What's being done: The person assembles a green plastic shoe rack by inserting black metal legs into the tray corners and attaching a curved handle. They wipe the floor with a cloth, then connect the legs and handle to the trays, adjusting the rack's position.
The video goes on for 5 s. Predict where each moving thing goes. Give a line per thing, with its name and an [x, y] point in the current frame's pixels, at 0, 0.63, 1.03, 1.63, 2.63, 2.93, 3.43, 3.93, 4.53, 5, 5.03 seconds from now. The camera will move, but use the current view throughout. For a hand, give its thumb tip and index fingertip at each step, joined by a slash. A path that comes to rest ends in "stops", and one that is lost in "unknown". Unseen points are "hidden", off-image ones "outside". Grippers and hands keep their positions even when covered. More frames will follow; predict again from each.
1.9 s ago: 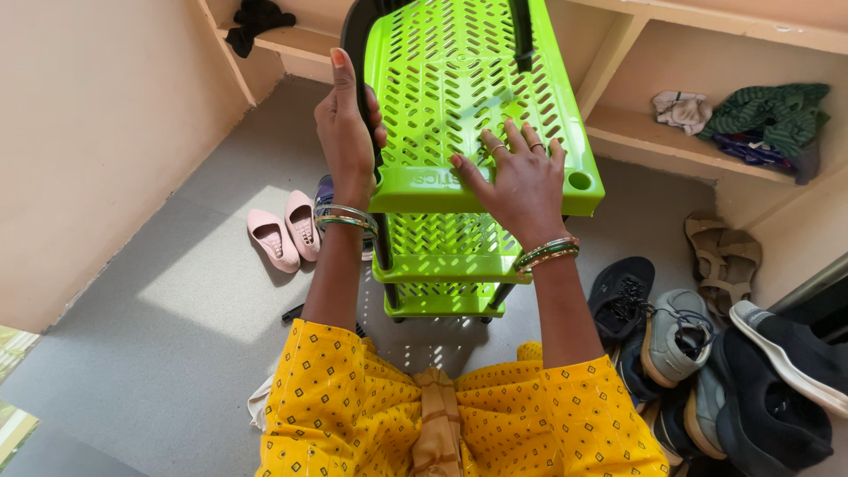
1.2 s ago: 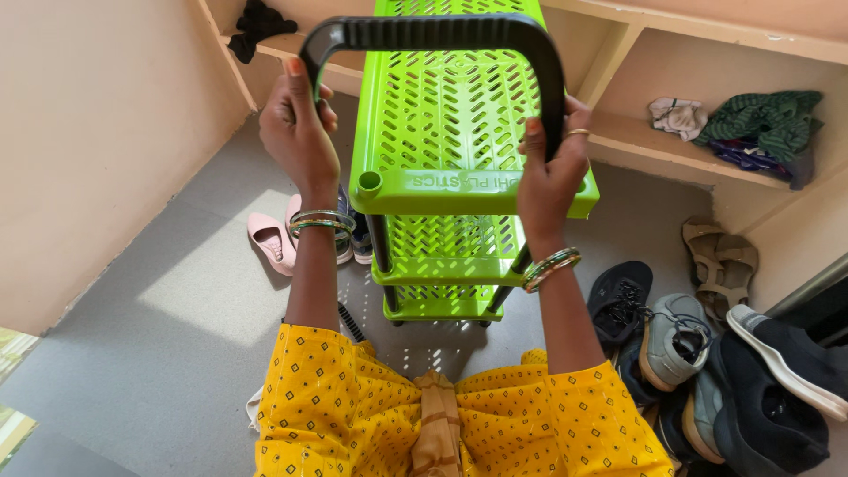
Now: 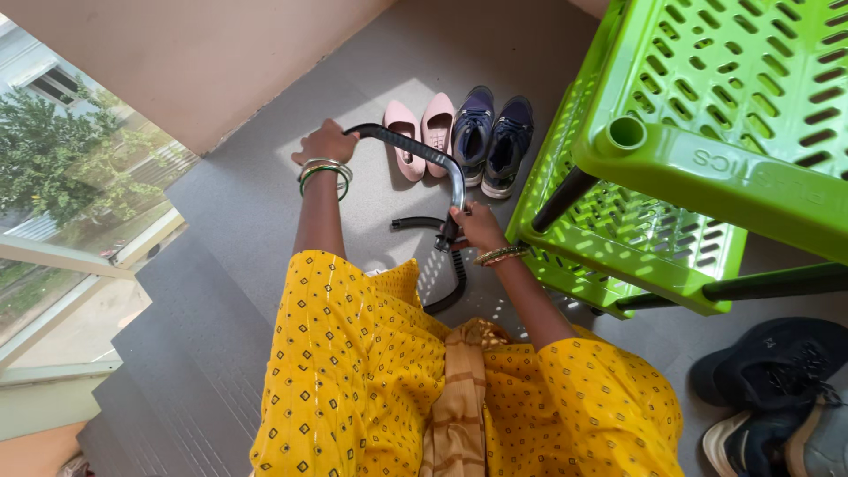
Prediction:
green plastic shoe rack: [689, 152] [689, 152] [689, 152] [689, 152] [705, 131] [688, 134] [688, 134] [742, 142] [733, 145] [732, 133] [731, 132]
curved black handle: [413, 146] [420, 181] [458, 189] [459, 210] [458, 227] stops
left hand: [358, 132]/[340, 136] [463, 215]/[463, 208] [467, 256]/[469, 255] [468, 270]/[469, 270] [522, 224]/[522, 205] [530, 237]/[523, 206] [528, 216]/[531, 201] [535, 136]/[527, 98] [568, 275]/[537, 266] [531, 216]/[524, 184] [530, 212]/[523, 171]
right hand: [452, 209]/[449, 216] [437, 227]/[437, 225] [450, 248]/[452, 246] [454, 252]/[455, 255] [552, 255]/[557, 261] [593, 269]/[625, 224] [617, 268]/[629, 251] [528, 272]/[547, 271] [580, 284]/[605, 277] [528, 223]/[547, 196] [526, 224]/[546, 190]

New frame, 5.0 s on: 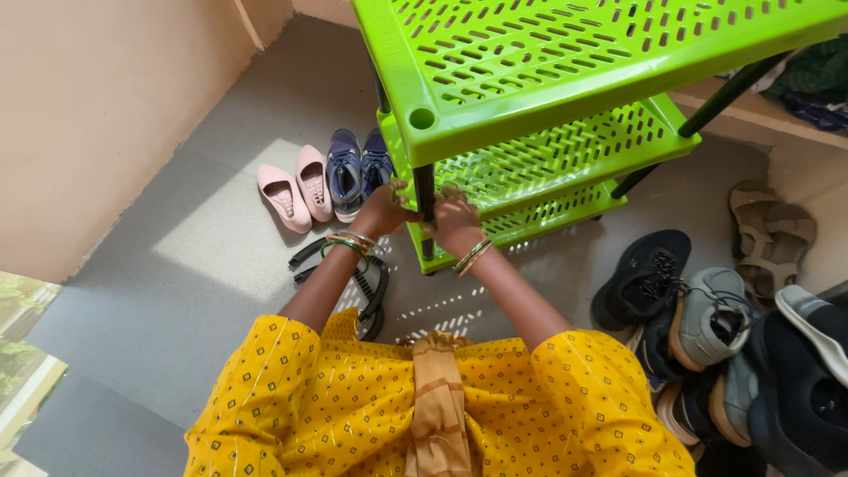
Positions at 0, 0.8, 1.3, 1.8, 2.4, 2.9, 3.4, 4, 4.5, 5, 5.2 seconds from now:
green plastic shoe rack: [556, 106] [554, 95] [531, 119] [524, 118] [529, 106] [501, 116] [483, 107] [480, 105] [497, 96] [491, 98] [498, 96]
left hand: [423, 219]/[405, 184] [406, 180]/[411, 172] [362, 146]/[319, 117] [508, 165]/[473, 126] [759, 203]/[735, 186] [795, 192]/[781, 173] [778, 183]/[770, 177] [764, 172]/[756, 164] [779, 145]/[768, 152] [781, 145]/[767, 161] [779, 133]/[761, 146]
right hand: [425, 230]/[431, 195] [504, 194]/[501, 166] [453, 220]/[454, 195] [558, 191]/[552, 176] outside/[835, 157] [816, 181]/[773, 153] [803, 177]/[750, 168] [808, 169]/[737, 147] [792, 160]/[749, 132] [742, 143]/[723, 156] [746, 142]/[720, 150]

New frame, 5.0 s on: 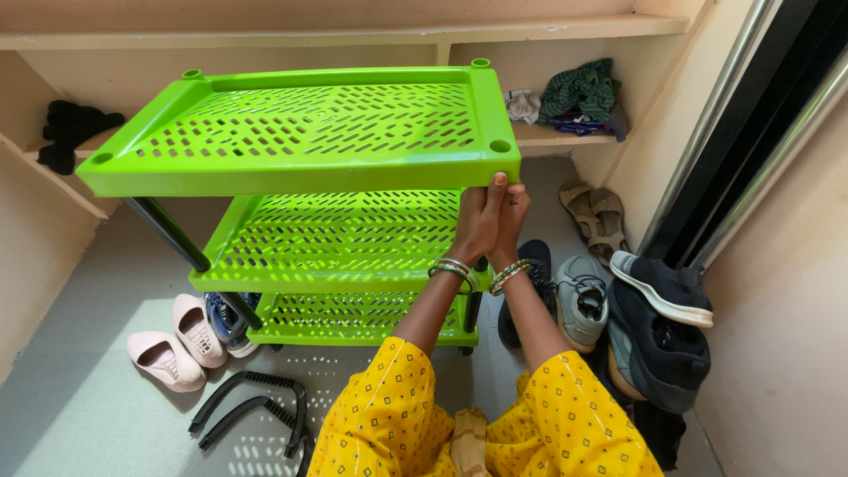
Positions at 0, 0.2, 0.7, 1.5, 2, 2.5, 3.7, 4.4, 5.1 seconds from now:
green plastic shoe rack: [325, 188] [330, 185] [323, 180] [326, 181] [329, 184] [318, 186] [311, 188] [317, 190] [307, 185]
left hand: [503, 174]/[512, 185] [496, 168]/[502, 176] [488, 164]/[495, 170] [486, 167]/[492, 158] [436, 172]/[434, 200] [484, 175]/[466, 137] [485, 194]/[471, 142] [490, 192]/[446, 140] [483, 181]/[439, 135]
right hand: [498, 175]/[495, 187] [500, 174]/[490, 184] [497, 169]/[485, 178] [499, 162]/[527, 127] [497, 160]/[496, 145] [504, 171]/[480, 177] [517, 191]/[482, 188] [497, 188]/[485, 193] [488, 189]/[475, 187]

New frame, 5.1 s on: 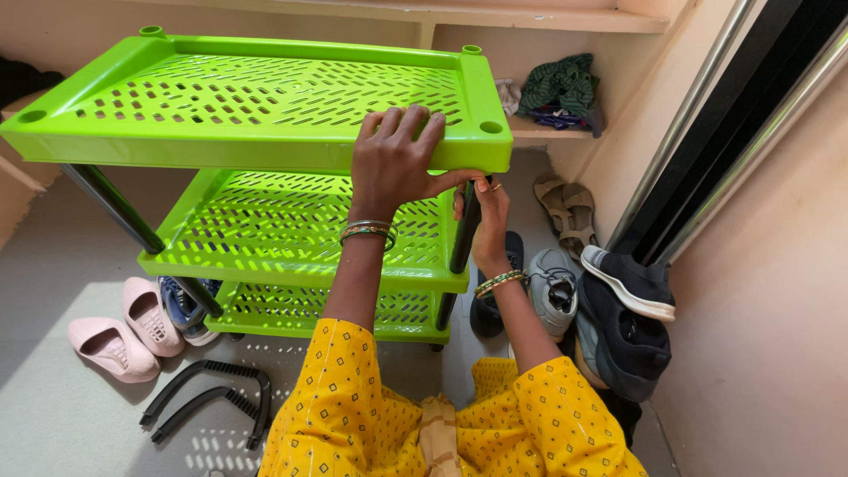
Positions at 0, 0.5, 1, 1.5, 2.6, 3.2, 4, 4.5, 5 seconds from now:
green plastic shoe rack: [292, 170] [290, 164] [331, 178] [335, 172] [378, 156] [371, 150] [381, 135] [382, 131] [393, 131]
left hand: [479, 172]/[435, 122] [468, 138]/[440, 101] [429, 177]/[394, 142] [389, 209]/[379, 132] [386, 175]/[398, 125] [387, 169]/[404, 125] [332, 186]/[305, 140] [311, 198]/[265, 146] [309, 201]/[259, 137]
right hand: [482, 181]/[467, 178] [455, 187]/[486, 161] [491, 173]/[524, 158] [383, 206]/[435, 169] [392, 273]/[379, 248] [392, 262]/[383, 238] [262, 255]/[263, 237] [252, 224]/[252, 203] [259, 225]/[260, 215]

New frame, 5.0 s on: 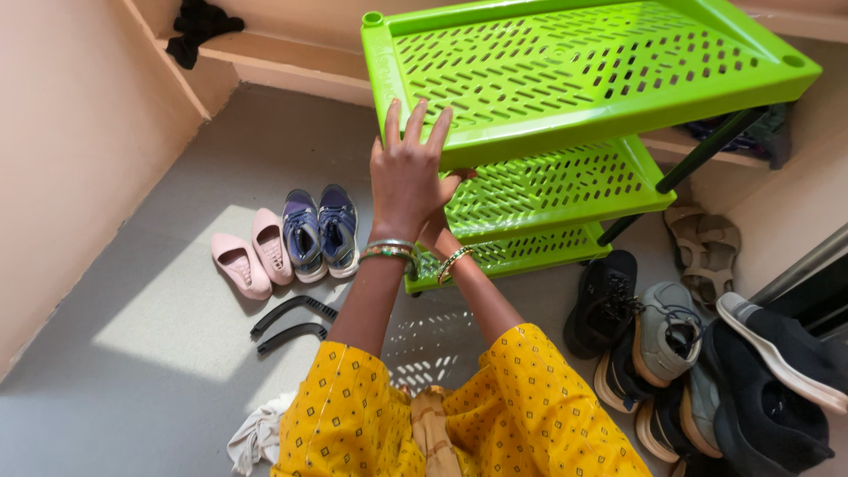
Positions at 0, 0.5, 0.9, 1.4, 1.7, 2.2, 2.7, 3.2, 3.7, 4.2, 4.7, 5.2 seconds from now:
green plastic shoe rack: [563, 126] [563, 127] [548, 127] [565, 131] [565, 135] [559, 136] [563, 138] [555, 138] [557, 138] [551, 140] [555, 136] [558, 141]
left hand: [470, 179]/[447, 109] [465, 184]/[456, 120] [467, 179]/[457, 114] [471, 189]/[451, 126] [481, 197]/[462, 129] [478, 187]/[444, 126] [483, 183]/[449, 122] [375, 138]/[386, 152] [406, 185]/[425, 165] [416, 191]/[431, 164] [422, 184]/[424, 160] [429, 194]/[442, 181]
right hand: [397, 190]/[398, 182] [396, 197]/[402, 201] [400, 191]/[406, 202] [394, 198]/[401, 174] [405, 192]/[410, 173] [388, 198]/[408, 176] [401, 191]/[412, 177] [390, 202]/[398, 185] [427, 193]/[418, 178] [423, 192]/[418, 198] [430, 186]/[423, 196] [449, 192]/[427, 205]

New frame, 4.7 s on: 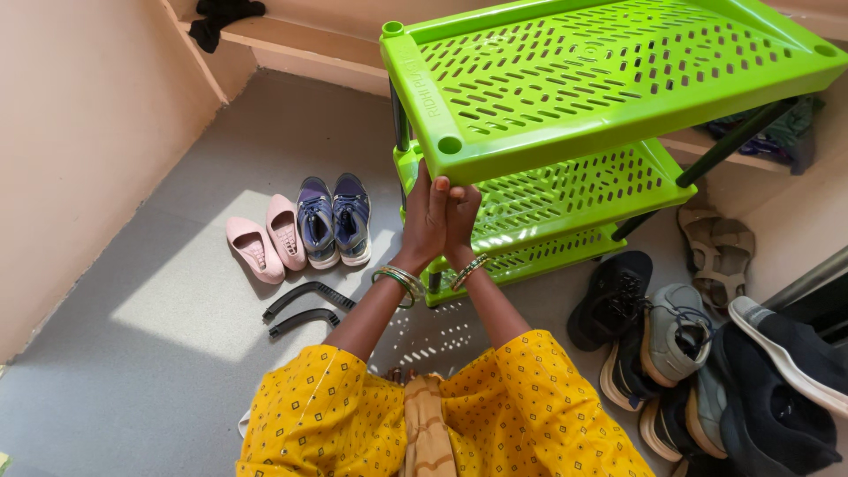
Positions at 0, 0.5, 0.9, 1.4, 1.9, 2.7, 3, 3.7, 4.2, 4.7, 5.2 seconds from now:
green plastic shoe rack: [576, 130] [580, 135] [555, 148] [523, 149] [526, 153] [545, 151] [553, 144] [559, 136] [563, 134] [563, 136] [559, 130]
left hand: [441, 177]/[443, 153] [448, 187]/[460, 174] [389, 213]/[405, 188] [357, 177]/[318, 133] [380, 156]/[376, 146] [408, 142]/[389, 128] [414, 138]/[397, 129] [407, 128]/[406, 113] [409, 127]/[405, 115] [410, 130]/[402, 123] [399, 163]/[376, 80]
right hand: [447, 179]/[439, 189] [467, 185]/[443, 197] [433, 209]/[409, 214] [426, 231]/[402, 241] [544, 217]/[495, 244] [537, 291]/[539, 286] [428, 206]/[436, 191] [419, 149]/[411, 160] [420, 160]/[418, 158] [420, 154]/[407, 147] [390, 163]/[391, 155]

